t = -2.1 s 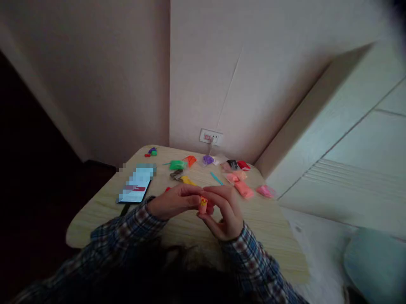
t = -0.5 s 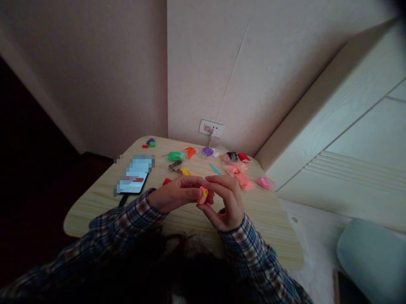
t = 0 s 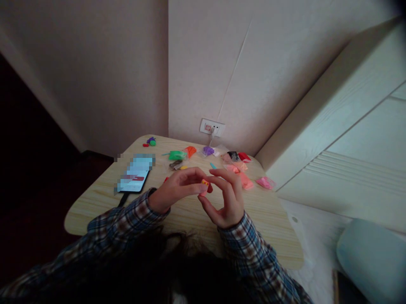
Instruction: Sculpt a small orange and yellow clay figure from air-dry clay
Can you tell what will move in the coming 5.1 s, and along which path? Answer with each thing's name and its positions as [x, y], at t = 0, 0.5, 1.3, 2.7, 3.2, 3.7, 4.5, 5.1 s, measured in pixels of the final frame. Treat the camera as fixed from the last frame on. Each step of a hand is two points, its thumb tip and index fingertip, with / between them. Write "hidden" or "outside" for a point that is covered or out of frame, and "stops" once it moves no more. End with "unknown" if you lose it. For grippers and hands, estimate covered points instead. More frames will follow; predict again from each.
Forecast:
left hand: [211, 188]/[209, 186] [209, 184]/[208, 188] [209, 187]/[208, 191] [209, 186]/[206, 188] [209, 186]/[205, 187] [211, 187]/[211, 181] [182, 167]/[184, 163] [190, 175]/[190, 164]
right hand: [202, 196]/[206, 179] [201, 196]/[204, 179] [202, 199]/[210, 178] [214, 192]/[213, 186] [209, 193]/[212, 181] [214, 186]/[216, 177] [209, 188]/[207, 182] [213, 185]/[212, 180]

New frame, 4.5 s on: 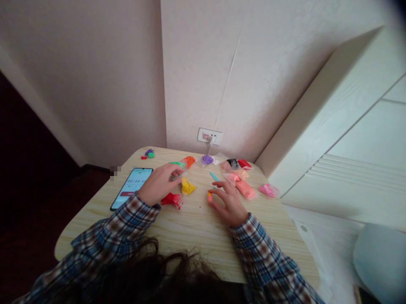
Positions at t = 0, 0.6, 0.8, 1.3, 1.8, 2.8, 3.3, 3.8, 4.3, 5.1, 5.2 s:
bag of yellow clay: [188, 187] [188, 187] [191, 189] [191, 185] [193, 196] [195, 198] [195, 199] [195, 199] [196, 199] [196, 197] [195, 195]
thin blue sculpting tool: [226, 204] [226, 204] [226, 204] [226, 194] [224, 194] [222, 197] [222, 200] [223, 200] [229, 202] hidden hidden
left hand: [182, 179]/[184, 174] [190, 187]/[189, 175] [191, 187]/[191, 173] [196, 188]/[194, 178] [199, 191]/[200, 177] [196, 190]/[205, 177] [197, 190]/[204, 180] [199, 190]/[202, 189] [200, 191]/[205, 189] [206, 208]/[206, 187] [206, 207]/[204, 189]
right hand: [211, 199]/[208, 193] [215, 195]/[214, 190] [224, 192]/[222, 190] [226, 192]/[225, 193] [220, 184]/[217, 188] [202, 192]/[204, 200] [203, 195]/[205, 200] [200, 200]/[204, 200] [203, 197]/[203, 203] [211, 190]/[205, 197] [214, 187]/[205, 200]

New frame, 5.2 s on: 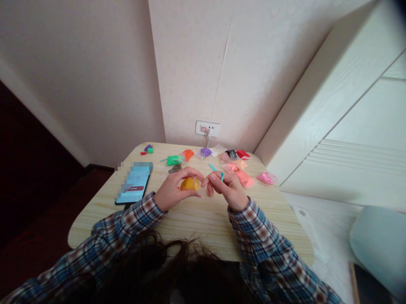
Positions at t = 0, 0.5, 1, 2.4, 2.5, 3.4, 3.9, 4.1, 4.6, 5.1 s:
bag of yellow clay: [190, 184] [191, 181] [188, 180] [188, 183] [188, 183] [188, 186] [188, 185] [188, 187] [188, 186] [184, 178]
thin blue sculpting tool: [221, 177] [215, 174] [206, 186] [204, 187] [204, 187] [203, 191] [202, 193] [201, 194] [210, 185] [210, 179]
left hand: [203, 195]/[201, 179] [196, 188]/[195, 172] [193, 186]/[192, 173] [194, 189]/[190, 177] [194, 189]/[190, 177] [195, 192]/[191, 179] [194, 193]/[192, 181] [195, 194]/[193, 181] [194, 191]/[192, 181] [189, 180]/[184, 164]
right hand: [209, 176]/[202, 189] [217, 178]/[211, 184] [209, 184]/[209, 189] [208, 185]/[208, 189] [209, 185]/[207, 189] [207, 189]/[206, 192] [207, 190]/[208, 193] [206, 192]/[206, 193] [215, 183]/[214, 185] [212, 178]/[211, 181]

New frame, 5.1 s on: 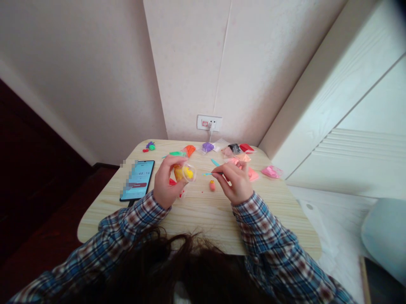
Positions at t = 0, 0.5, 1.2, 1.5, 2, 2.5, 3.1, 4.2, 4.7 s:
left hand: [190, 176]/[185, 160] [193, 177]/[192, 170] [188, 175]/[191, 158] [198, 175]/[198, 168] [200, 178]/[200, 177] [200, 174]/[198, 176] [204, 179]/[201, 181] [201, 176]/[200, 177] [200, 176]/[199, 176]
right hand: [214, 172]/[213, 176] [214, 173]/[213, 176] [215, 172]/[215, 175] [213, 173]/[213, 176] [210, 176]/[210, 179] [222, 176]/[216, 174] [205, 181]/[203, 179] [212, 172]/[212, 173] [214, 170]/[214, 172]

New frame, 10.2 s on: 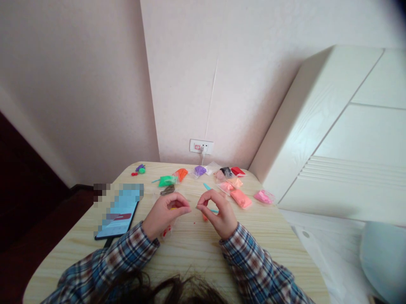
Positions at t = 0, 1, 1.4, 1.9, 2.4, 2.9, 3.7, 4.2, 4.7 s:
orange and yellow clay figure: [205, 217] [205, 217] [205, 217] [205, 217] [205, 217] [205, 220] [191, 222] [189, 221] [189, 212]
left hand: [192, 209]/[188, 209] [187, 212]/[187, 215] [186, 212]/[188, 214] [190, 216]/[187, 215] [188, 209]/[188, 215] [188, 207]/[189, 209] [199, 228]/[198, 210] [199, 223]/[199, 206] [195, 210]/[197, 196]
right hand: [198, 204]/[199, 206] [195, 212]/[197, 212] [202, 204]/[201, 207] [199, 202]/[197, 207] [203, 202]/[201, 205] [203, 208]/[203, 215] [202, 208]/[199, 210] [204, 205]/[205, 209] [203, 207]/[202, 211]

